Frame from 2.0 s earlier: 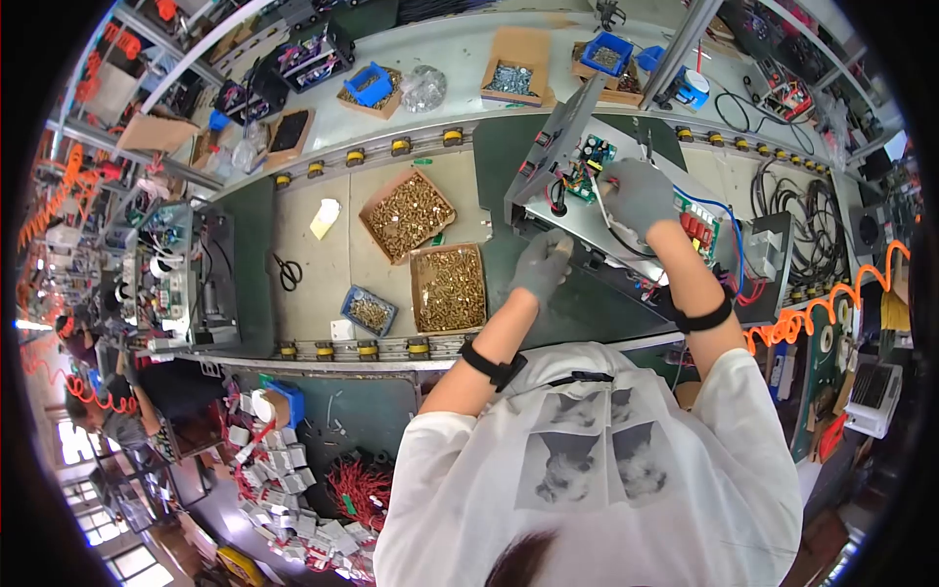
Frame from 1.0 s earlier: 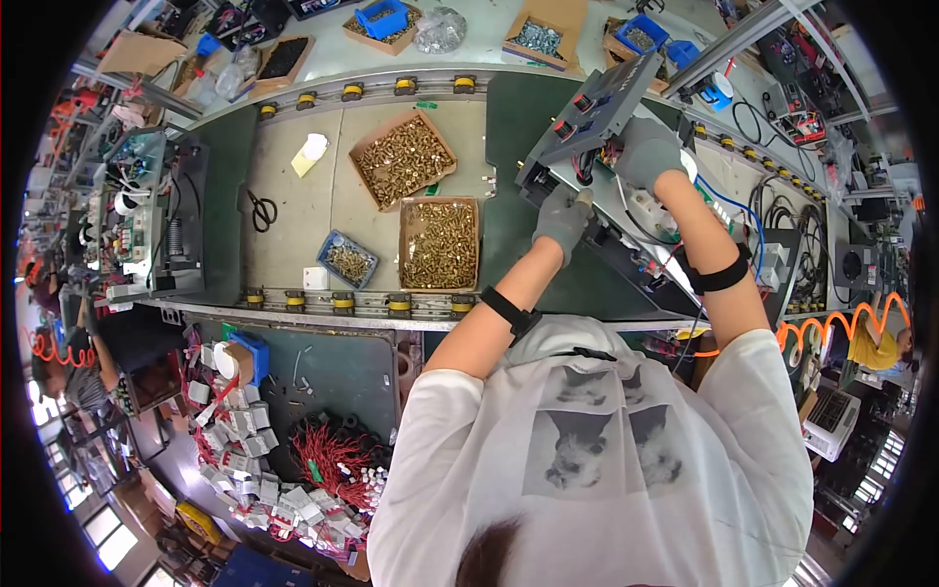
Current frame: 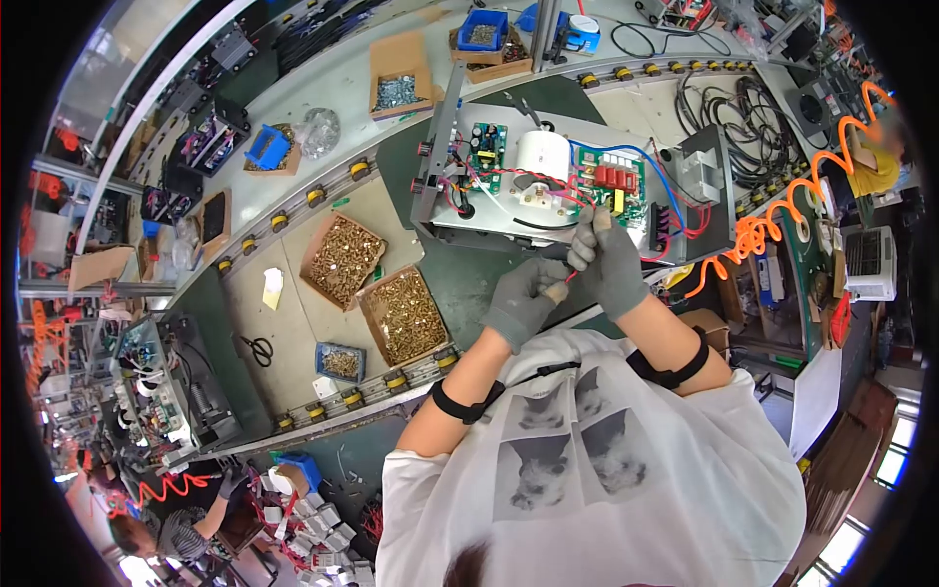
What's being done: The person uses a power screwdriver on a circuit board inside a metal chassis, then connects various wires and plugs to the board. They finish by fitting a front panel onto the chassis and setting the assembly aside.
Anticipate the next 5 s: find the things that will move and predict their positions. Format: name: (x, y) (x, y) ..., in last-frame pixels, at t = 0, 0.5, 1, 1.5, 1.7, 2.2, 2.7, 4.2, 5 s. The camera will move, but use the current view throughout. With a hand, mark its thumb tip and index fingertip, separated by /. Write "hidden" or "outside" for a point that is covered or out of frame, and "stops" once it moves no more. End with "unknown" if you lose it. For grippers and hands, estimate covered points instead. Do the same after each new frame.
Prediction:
metal chassis with circuit boards: (572, 183) (572, 183) (566, 185) (561, 190) (562, 191) (560, 189) (566, 190) (556, 171) (524, 200)
left hand: (565, 289)/(562, 276) (552, 274)/(543, 262) (553, 266)/(540, 244) (526, 226)/(522, 243) (528, 229)/(521, 245) (528, 227)/(519, 244) (527, 227)/(520, 243) (449, 112)/(462, 113) (372, 133)/(374, 157)
right hand: (600, 208)/(585, 218) (563, 276)/(559, 262) (620, 213)/(620, 200) (612, 219)/(610, 208) (616, 215)/(610, 203) (615, 217)/(611, 208) (617, 215)/(616, 216) (620, 337)/(606, 306) (629, 197)/(620, 203)

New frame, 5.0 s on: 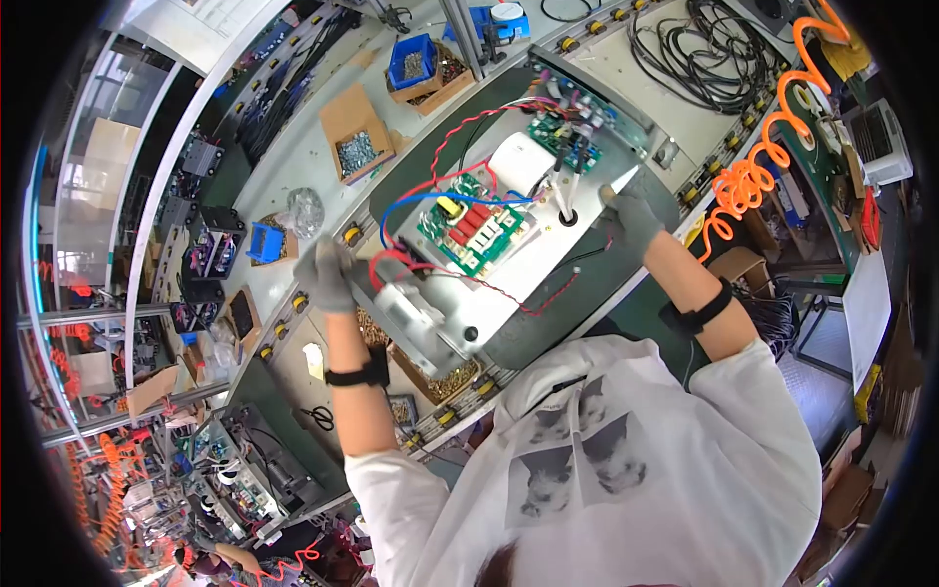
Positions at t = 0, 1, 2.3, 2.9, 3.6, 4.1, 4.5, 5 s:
black-sleeved red cable with white plug: (584, 257) (615, 311) hidden hidden hidden hidden hidden hidden
left hand: (325, 237)/(337, 255) (603, 318)/(596, 300) (498, 338)/(473, 334) (484, 344)/(460, 326) stops
right hand: (603, 187)/(598, 194) (653, 293)/(645, 279) (484, 324)/(479, 313) (467, 323)/(464, 321) (466, 324)/(459, 323) (472, 317)/(461, 312) (474, 305)/(462, 305) (461, 305)/(451, 309)

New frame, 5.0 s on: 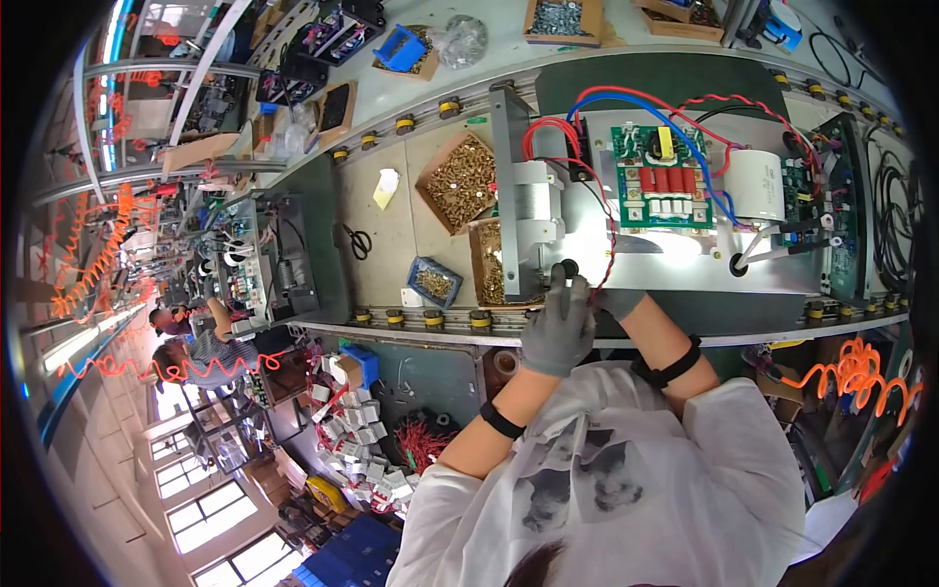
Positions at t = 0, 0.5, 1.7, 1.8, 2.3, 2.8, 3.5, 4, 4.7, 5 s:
black-sleeved red cable with white plug: hidden hidden hidden hidden (574, 298) (520, 358) (617, 379) (663, 310) (717, 390) (733, 336)
left hand: (584, 309)/(579, 277) (583, 306)/(577, 279) (579, 281)/(580, 263) (576, 284)/(578, 266) (558, 297)/(565, 290) (464, 379)/(471, 392) (691, 488)/(705, 481) (580, 286)/(583, 265) (710, 281)/(724, 237) (695, 232)/(699, 131)
right hand: (582, 245)/(569, 242) (600, 242)/(585, 235) (615, 243)/(603, 240) (610, 243)/(596, 242) (596, 317)/(593, 309) (565, 262)/(562, 252) (646, 417)/(633, 384) (658, 365)/(648, 367) (807, 478)/(799, 447) (855, 332)/(856, 319)

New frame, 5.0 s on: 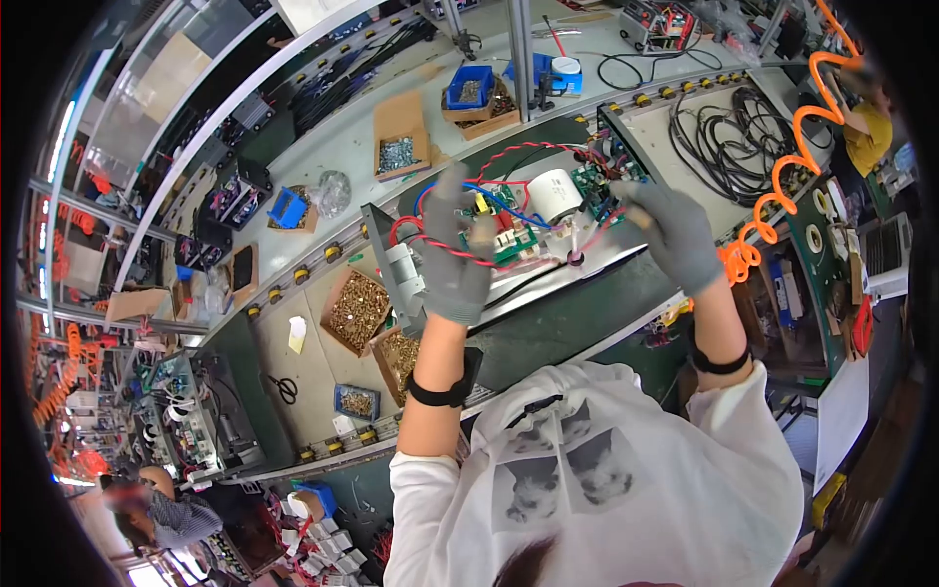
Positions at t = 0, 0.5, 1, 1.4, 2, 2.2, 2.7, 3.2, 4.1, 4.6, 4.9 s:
left hand: (482, 223)/(455, 171) (497, 261)/(491, 240) (586, 264)/(578, 244) (605, 257)/(585, 215) (581, 282)/(594, 270) (582, 278)/(594, 260) (586, 283)/(594, 266) (589, 284)/(595, 265) (588, 286)/(595, 264) (584, 277)/(584, 257) (528, 281)/(527, 270)
right hand: (635, 206)/(627, 199) (624, 210)/(625, 214) (636, 281)/(640, 275) (636, 218)/(642, 213) (636, 207)/(637, 200) (633, 208)/(633, 200) (635, 208)/(636, 198) (635, 208)/(633, 201) (632, 213)/(635, 209) (624, 219)/(629, 199) (604, 228)/(604, 217)

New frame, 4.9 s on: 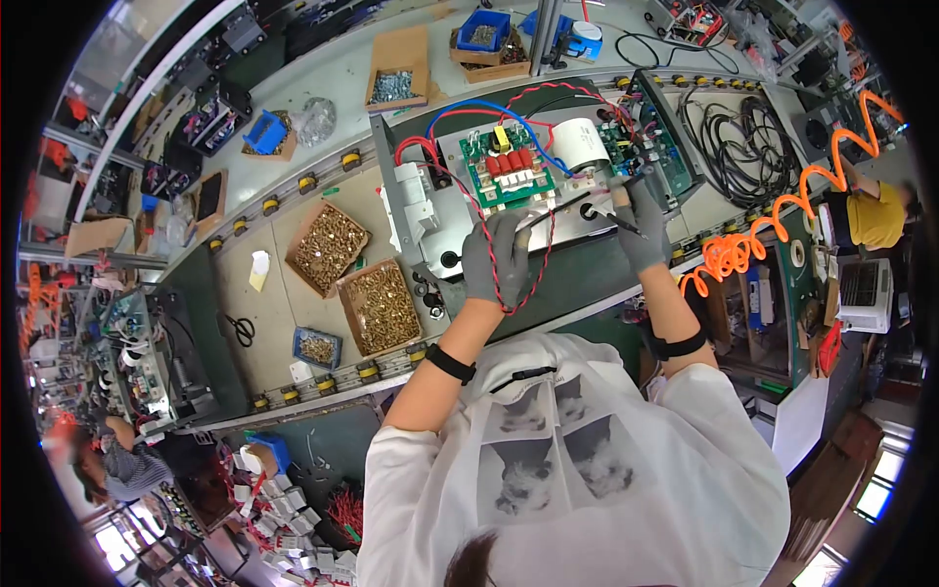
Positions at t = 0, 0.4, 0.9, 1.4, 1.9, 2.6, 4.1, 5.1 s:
left hand: (524, 233)/(524, 221) (527, 239)/(530, 230) (591, 296)/(601, 274) (596, 193)/(596, 188) (652, 225)/(650, 206) (549, 257)/(551, 247) (610, 202)/(599, 198) (436, 326)/(436, 317)
right hand: (611, 192)/(612, 181) (666, 197)/(657, 192) (591, 237)/(579, 234) (568, 220)/(565, 217) (597, 235)/(592, 221) (576, 198)/(589, 180) (640, 194)/(634, 194) (560, 305)/(555, 294)

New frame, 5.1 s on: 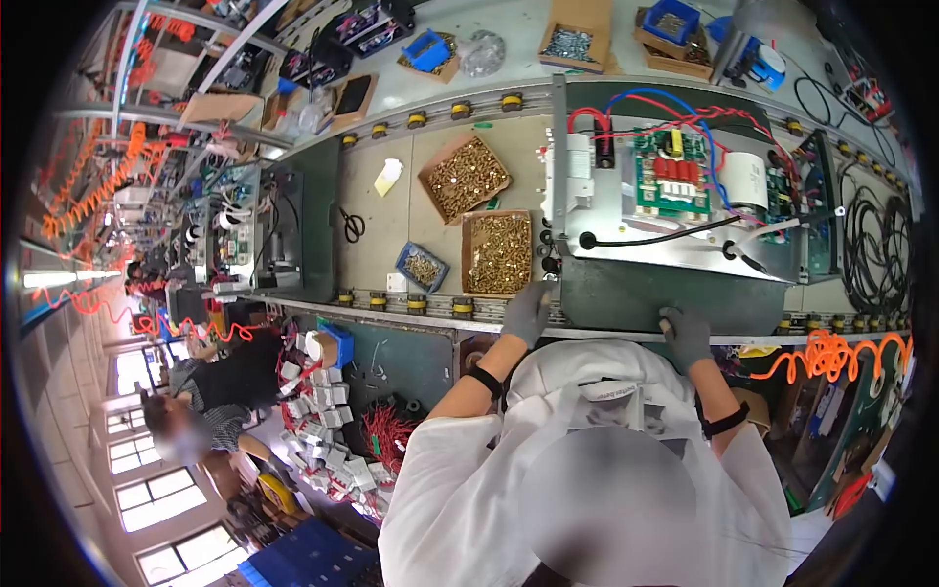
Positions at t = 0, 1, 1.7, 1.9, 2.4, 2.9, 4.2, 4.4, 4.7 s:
black ring component with twisted red lead: hidden hidden (655, 333) (705, 340) (798, 326) (774, 301) (736, 255) stops
left hand: (546, 295)/(549, 286) (456, 246)/(448, 249) (641, 341)/(640, 299) (689, 344)/(699, 319) (727, 276)/(732, 249) (731, 281)/(737, 265) (645, 235)/(661, 244) (645, 222)/(661, 233) (680, 252)/(684, 253)
right hand: (665, 325)/(666, 312) (655, 326)/(657, 316) (650, 350)/(654, 314) (693, 346)/(695, 318) (776, 332)/(799, 295) (752, 308)/(785, 267) (744, 270)/(755, 246) (745, 299)/(759, 282) (723, 382)/(735, 382)

